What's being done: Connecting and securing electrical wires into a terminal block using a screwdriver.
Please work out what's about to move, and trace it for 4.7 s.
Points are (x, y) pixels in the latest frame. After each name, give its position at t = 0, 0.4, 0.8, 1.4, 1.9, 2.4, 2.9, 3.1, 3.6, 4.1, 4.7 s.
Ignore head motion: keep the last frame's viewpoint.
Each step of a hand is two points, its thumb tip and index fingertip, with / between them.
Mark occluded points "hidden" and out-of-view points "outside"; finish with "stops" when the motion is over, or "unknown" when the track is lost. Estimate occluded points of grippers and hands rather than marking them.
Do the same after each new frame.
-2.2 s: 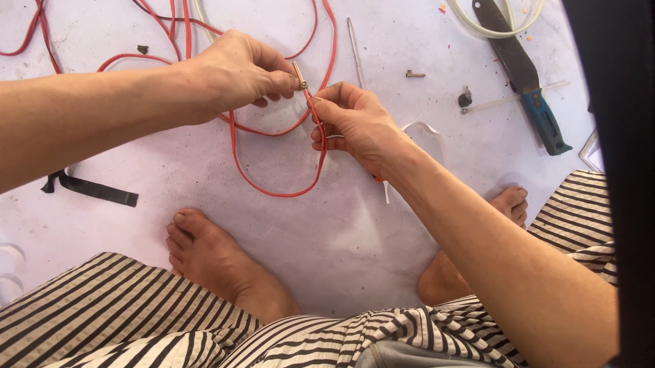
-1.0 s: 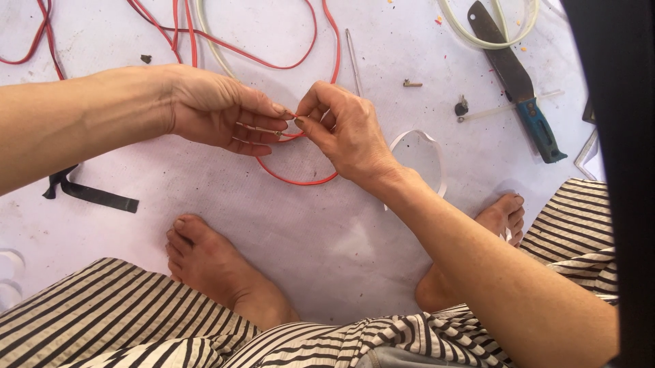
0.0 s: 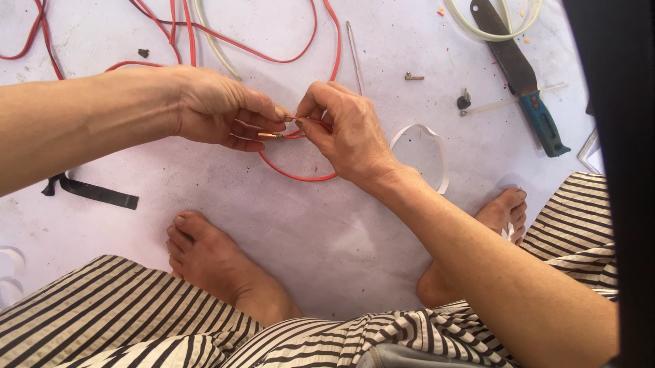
brass terminal pin: (413, 77) (413, 77) (413, 77) (413, 77) (413, 77) (413, 77) (413, 77) (413, 77) (413, 77) (413, 77) (407, 52)
left hand: (280, 115)/(282, 117) (277, 121)/(281, 120) (280, 123)/(280, 122) (285, 129)/(278, 128) (290, 131)/(281, 127) (279, 105)/(285, 104) (281, 105)/(287, 104) (281, 106)/(284, 107) (277, 113)/(280, 115) (280, 114)/(283, 112) (385, 68)/(379, 53)
right hand: (302, 121)/(307, 123) (303, 125)/(302, 119) (303, 125)/(302, 121) (303, 127)/(303, 123) (301, 130)/(302, 127) (306, 123)/(312, 123) (301, 119)/(307, 120) (300, 118)/(304, 118) (298, 125)/(301, 124) (304, 121)/(305, 127) (300, 139)/(308, 147)

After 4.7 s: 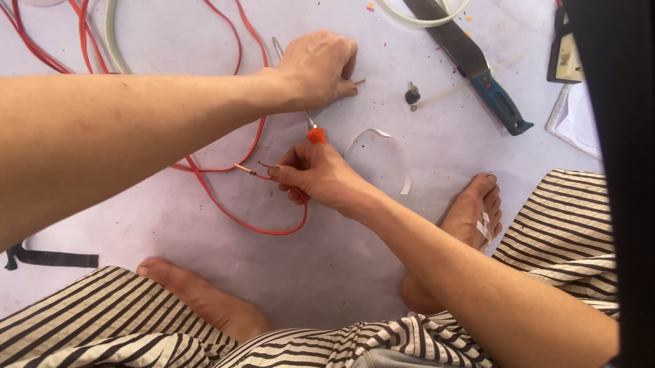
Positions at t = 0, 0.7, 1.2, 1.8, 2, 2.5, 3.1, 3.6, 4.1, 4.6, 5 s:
red electrical cable with a brass tip: (305, 215) (298, 193) (291, 197) (291, 190) (300, 195) (299, 190) (302, 193) (291, 199) (287, 201) (294, 208) (295, 199)
brass terminal pin: (358, 82) (260, 115) (243, 127) (255, 126) (251, 132) (248, 139) (255, 149) (250, 162) (246, 164) (251, 155) (254, 149)
left hand: (347, 89)/(339, 76) (265, 113)/(269, 112) (257, 122)/(258, 118) (259, 122)/(262, 123) (258, 123)/(262, 133) (255, 138)/(255, 137) (267, 153)/(264, 149) (259, 150)/(256, 142) (259, 141)/(252, 142) (263, 140)/(257, 144) (275, 131)/(258, 136)
right hand: (273, 172)/(282, 178) (277, 102)/(269, 124) (268, 120)/(265, 132) (268, 128)/(269, 133) (267, 134)/(273, 137) (267, 130)/(269, 131) (278, 136)/(277, 142) (272, 140)/(273, 143) (268, 134)/(272, 144) (268, 138)/(279, 151) (275, 122)/(284, 141)

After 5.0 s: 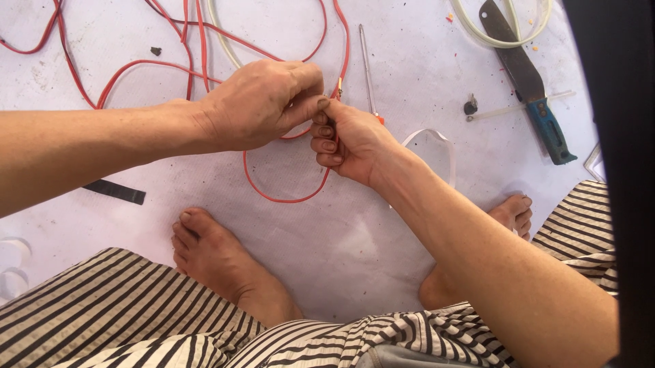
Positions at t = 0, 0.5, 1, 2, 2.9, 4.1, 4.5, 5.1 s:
red electrical cable with a brass tip: (325, 178) (330, 175) (326, 176) (332, 177) (335, 175) (339, 172) (342, 167) (335, 174)
brass terminal pin: (309, 113) (310, 108) (311, 107) (312, 105) (325, 105) (301, 101) (297, 101) (292, 90)
left hand: (322, 103)/(303, 105) (307, 100)/(300, 112) (313, 101)/(307, 126) (314, 95)/(305, 114) (313, 94)/(311, 106) (296, 100)/(305, 110) (294, 108)/(298, 100) (279, 87)/(293, 83)
right hand: (318, 96)/(325, 116) (319, 95)/(317, 119) (318, 102)/(323, 120) (316, 94)/(314, 124) (331, 95)/(330, 120) (319, 103)/(320, 111) (325, 96)/(323, 95) (312, 107)/(297, 113)

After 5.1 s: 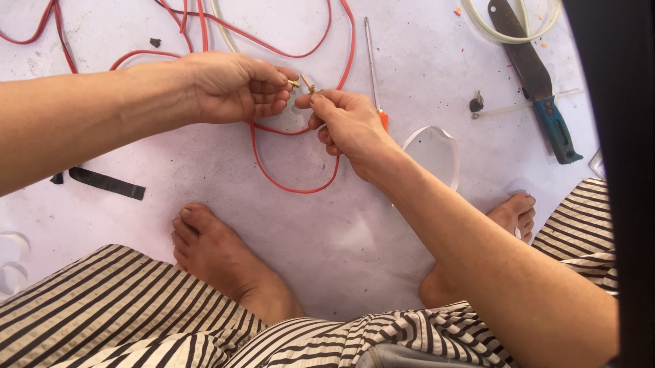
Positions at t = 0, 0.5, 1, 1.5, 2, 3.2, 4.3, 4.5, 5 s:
red electrical cable with a brass tip: (336, 169) (330, 170) (317, 161) (324, 155) (323, 159) (334, 157) (317, 187) stops
brass terminal pin: (293, 83) (291, 81) (283, 93) (257, 87) (269, 91) (276, 83) (286, 74) stops
left hand: (280, 79)/(294, 75) (284, 73)/(295, 73) (296, 77)/(298, 87) (291, 67)/(287, 79) (281, 81)/(297, 73) (299, 59)/(302, 64) (279, 65)/(301, 58) (279, 68)/(303, 59) (285, 68)/(309, 54)
right hand: (314, 100)/(298, 106) (312, 106)/(292, 115) (309, 107)/(285, 102) (320, 102)/(306, 98) (316, 88)/(301, 92) (323, 79)/(307, 75) (297, 107)/(300, 114) stops

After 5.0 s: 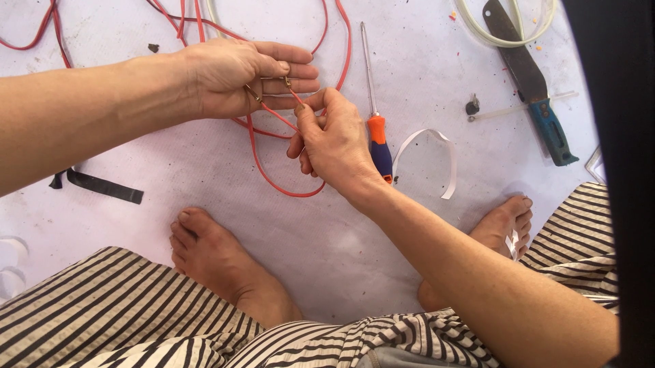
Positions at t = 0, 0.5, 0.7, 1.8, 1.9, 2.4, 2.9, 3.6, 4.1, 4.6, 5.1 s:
red electrical cable with a brass tip: (317, 189) (317, 187) (316, 186) (319, 173) (318, 173) (309, 172) (306, 169) (315, 157) (314, 158) (308, 162) (309, 163)
brass terminal pin: (283, 79) (291, 79) (297, 72) (300, 60) (296, 62) (298, 65) (299, 64) (294, 69) (292, 73) (287, 78) (296, 80)
tiny metal screw: hidden hidden hidden hidden hidden hidden hidden (324, 84) (322, 88) (296, 81) (302, 89)
left hand: (282, 69)/(306, 55) (286, 71)/(294, 78) (292, 66)/(296, 67) (292, 70)/(305, 59) (291, 73)/(302, 62) (297, 77)/(304, 73) (293, 80)/(301, 76) (288, 83)/(298, 78) (286, 86)/(296, 80) (281, 90)/(291, 84) (288, 93)/(295, 86)
right hand: (297, 107)/(300, 115) (299, 103)/(305, 108) (302, 102)/(306, 107) (304, 97)/(307, 104) (306, 98)/(306, 105) (292, 98)/(295, 110) (290, 101)/(295, 115) (329, 97)/(335, 96) (329, 92)/(333, 88) (304, 83)/(303, 84) (306, 91)/(307, 91)

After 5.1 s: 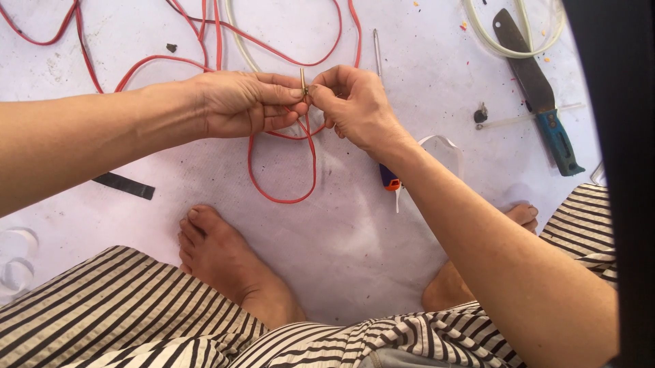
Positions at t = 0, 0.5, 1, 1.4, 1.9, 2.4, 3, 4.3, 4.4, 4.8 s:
brass terminal pin: (303, 82) (307, 84) (306, 81) (304, 80) (307, 69) (307, 76) (309, 95) (307, 104) stops
tiny metal screw: (309, 90) (312, 92) (310, 89) (309, 90) (313, 77) (311, 83) hidden hidden hidden hidden
left hand: (295, 94)/(302, 88) (299, 93)/(305, 89) (298, 94)/(302, 87) (296, 90)/(301, 84) (301, 82)/(306, 75) (300, 88)/(306, 82) (305, 108)/(309, 103) (306, 115)/(304, 109) stops
right hand: (313, 93)/(314, 93) (314, 95)/(317, 98) (313, 91)/(316, 96) (312, 94)/(312, 91) (317, 79)/(317, 79) (315, 88)/(318, 88) (317, 100)/(324, 107) (314, 112)/(317, 115) (316, 113)/(314, 113) (314, 110)/(313, 113)

